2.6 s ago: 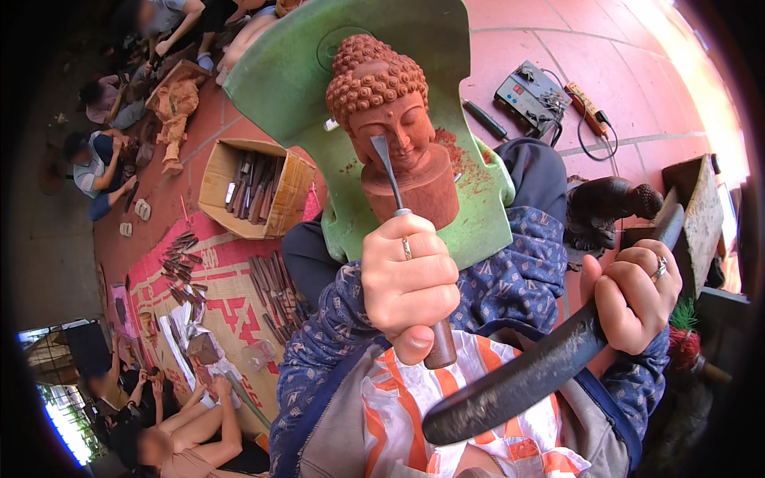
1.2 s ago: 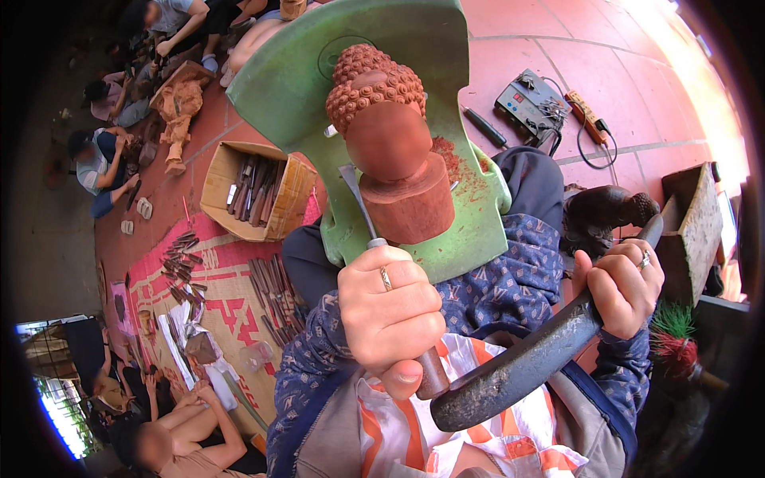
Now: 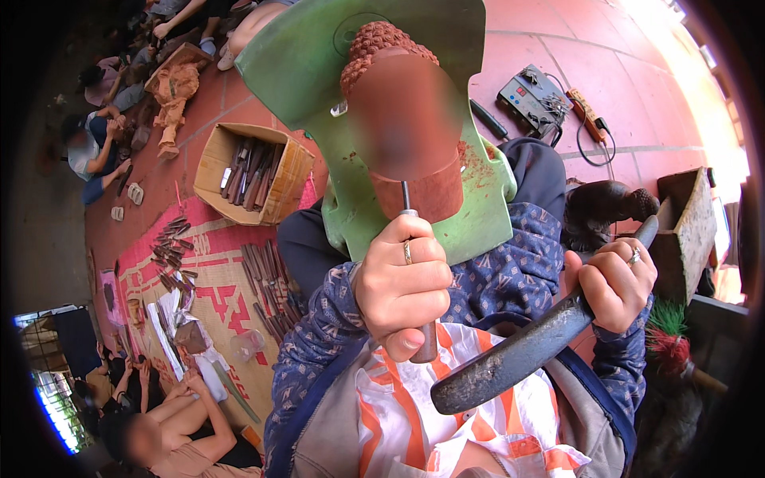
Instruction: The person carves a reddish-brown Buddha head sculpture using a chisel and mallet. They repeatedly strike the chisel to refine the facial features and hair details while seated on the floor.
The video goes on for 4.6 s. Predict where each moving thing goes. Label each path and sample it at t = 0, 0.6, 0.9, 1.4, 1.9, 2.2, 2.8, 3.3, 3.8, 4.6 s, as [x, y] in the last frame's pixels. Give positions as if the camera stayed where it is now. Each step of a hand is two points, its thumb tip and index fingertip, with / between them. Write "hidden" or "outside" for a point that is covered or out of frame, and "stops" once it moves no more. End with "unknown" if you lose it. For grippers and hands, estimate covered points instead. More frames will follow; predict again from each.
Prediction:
flat chisel with wooden handle: [411, 245] [402, 237] [402, 238] [386, 236] [360, 235] [349, 235] [356, 250] [379, 239] [363, 238] [336, 228]
long black mallet bar: [553, 331] [543, 340] [542, 343] [533, 391] [525, 377] [507, 401] [511, 408] [517, 384] [507, 391] [438, 399]
left hand: [429, 339]/[427, 299] [414, 330]/[416, 292] [413, 327]/[413, 293] [375, 322]/[397, 287] [332, 305]/[377, 279] [311, 295]/[362, 272] [339, 340]/[375, 302] [367, 324]/[391, 293] [343, 317]/[377, 289] [288, 285]/[343, 268]
right hand: [569, 251]/[584, 270] [563, 257]/[576, 279] [559, 264]/[574, 285] [588, 282]/[588, 322] [603, 306]/[600, 320] [604, 343]/[595, 314] [589, 309]/[599, 329] [580, 306]/[581, 323] [566, 321]/[562, 337] [526, 389]/[511, 373]

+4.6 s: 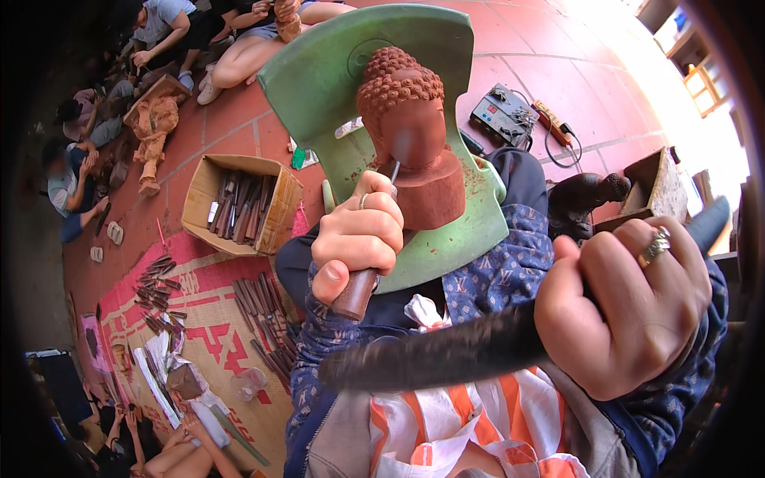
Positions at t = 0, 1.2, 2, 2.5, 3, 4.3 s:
flat chisel with wooden handle: [377, 223] [427, 237] [443, 226] [440, 226] [434, 227] [410, 264]
long black mallet bar: [520, 338] [567, 278] [569, 277] [576, 288] [576, 292] [597, 301]
left hand: [341, 280]/[379, 266] [480, 304]/[463, 281] [483, 297]/[467, 274] [481, 294]/[464, 274] [469, 298]/[456, 276] [473, 315]/[433, 289]
right hand: [582, 308]/[578, 277] [563, 215]/[579, 222] [562, 219]/[577, 224] [565, 224]/[584, 234] [569, 223]/[585, 237] [580, 227]/[599, 238]

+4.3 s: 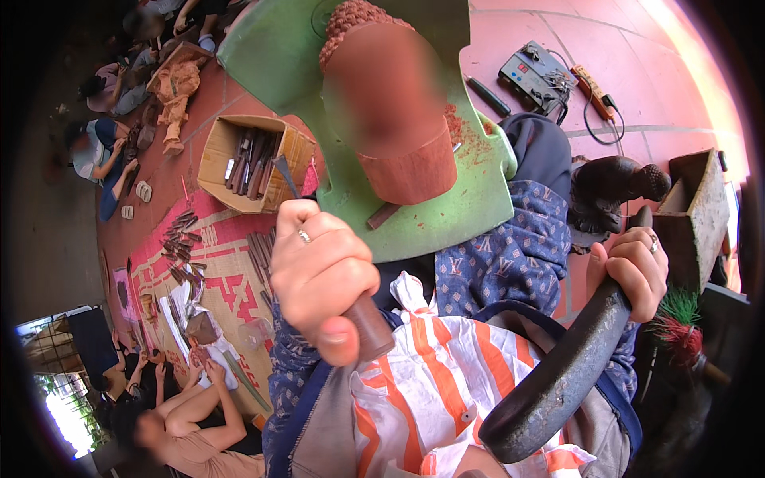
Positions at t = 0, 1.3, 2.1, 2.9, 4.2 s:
flat chisel with wooden handle: [323, 257] [481, 227] [428, 223] [480, 209] [504, 176]
long black mallet bar: [586, 341] [585, 318] [584, 323] [565, 311] [615, 273]
left hand: [361, 337]/[366, 283] [540, 286]/[505, 226] [436, 300]/[451, 256] [524, 274]/[497, 226] [554, 260]/[537, 169]
right hand: [591, 237]/[612, 259] [562, 232]/[580, 244] [595, 227]/[612, 252] [577, 232]/[592, 246] [564, 207]/[587, 210]

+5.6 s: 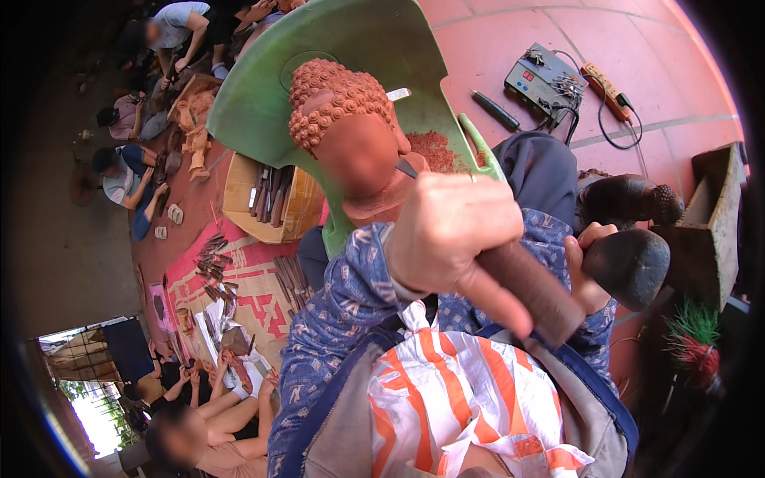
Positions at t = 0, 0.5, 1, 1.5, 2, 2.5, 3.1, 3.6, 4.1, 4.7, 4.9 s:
flat chisel with wooden handle: [484, 245] [290, 298] [350, 224] [348, 216] [277, 236] [316, 311] hidden hidden hidden hidden hidden
long black mallet bar: [616, 265] [577, 224] [464, 196] [460, 205] [503, 211] [511, 249] [444, 273] stops
reddish-brown Buddha head sculpture: [359, 146] [359, 146] [362, 153] [365, 157] [369, 157] [369, 157] [369, 157] [370, 155] [371, 156] [368, 155] [363, 155]
left hand: [501, 344]/[484, 254] [324, 295]/[309, 288] [379, 222]/[349, 192] [380, 219]/[358, 194] [286, 230]/[292, 223] [331, 317]/[317, 317] [315, 297]/[302, 298] [408, 240]/[374, 192] [402, 236]/[376, 190] [407, 237]/[378, 188] [404, 247]/[347, 195]
right hand: [566, 235]/[580, 243] [540, 249]/[549, 249] [444, 190]/[452, 171] [438, 199]/[450, 183] [492, 199]/[492, 191] [511, 275]/[520, 238] [460, 283]/[445, 256] [454, 217]/[444, 198] [455, 183]/[448, 182] [459, 174]/[451, 163] [466, 174]/[460, 161]

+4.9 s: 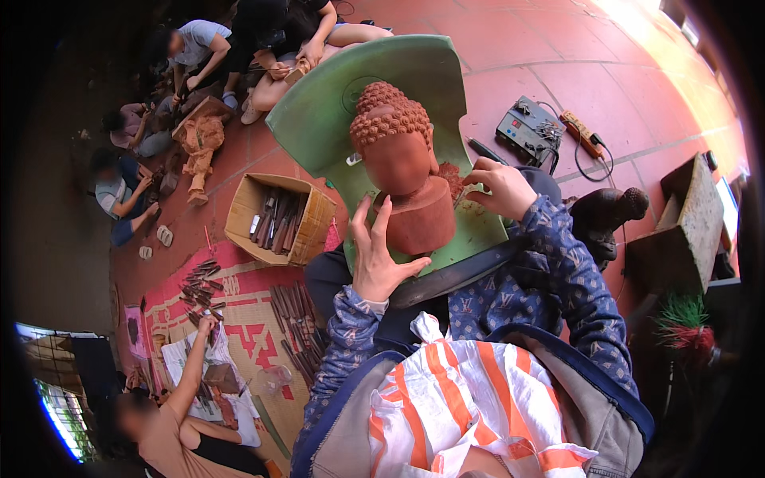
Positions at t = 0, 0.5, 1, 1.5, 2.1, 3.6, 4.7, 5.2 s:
long black mallet bar: [469, 268] [466, 270] [464, 272] [468, 286] [572, 220] [553, 188] [559, 184] [565, 183]
left hand: [421, 259]/[383, 201] [322, 291]/[305, 292] unknown
right hand: [472, 197]/[468, 187] [529, 235]/[529, 234] [474, 293]/[471, 258] [486, 294]/[484, 260] [579, 208]/[571, 211] [543, 169]/[552, 180] [556, 161]/[562, 168] [562, 153]/[564, 164]

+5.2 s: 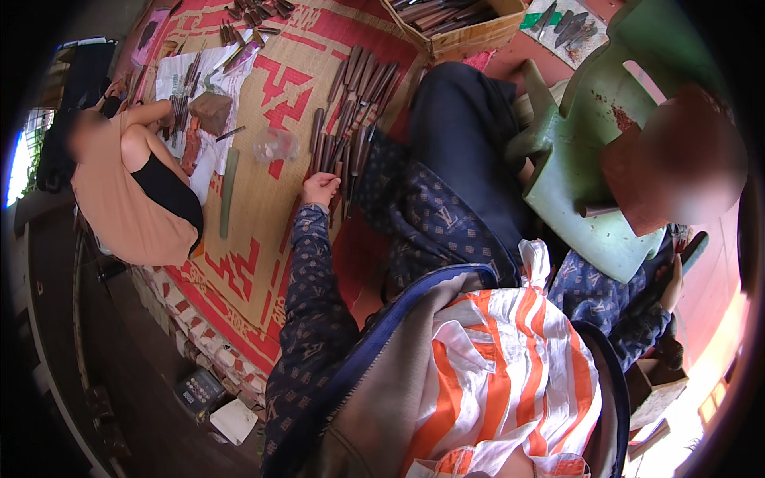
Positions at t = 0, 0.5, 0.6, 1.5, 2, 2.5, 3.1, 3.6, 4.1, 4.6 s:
long black mallet bar: [667, 275] [669, 276] [669, 277] [667, 274] [665, 271] [667, 280] [662, 260] [655, 259] [668, 305] [693, 303]
left hand: [339, 180]/[335, 179] [363, 173]/[351, 165] [372, 171]/[361, 163] [380, 110]/[376, 108] [383, 113]/[373, 111] [387, 108]/[385, 107] [488, 20]/[484, 15] [722, 182]/[727, 175] [721, 173]/[729, 179] [716, 168]/[725, 176]
right hand: [680, 254]/[670, 257] [680, 256]/[672, 259] [680, 258]/[672, 257] [677, 255]/[674, 264] [675, 255]/[664, 263] [676, 259]/[666, 267] [669, 242]/[660, 249] [657, 252]/[660, 249] [661, 302]/[675, 283] [665, 315]/[696, 311]

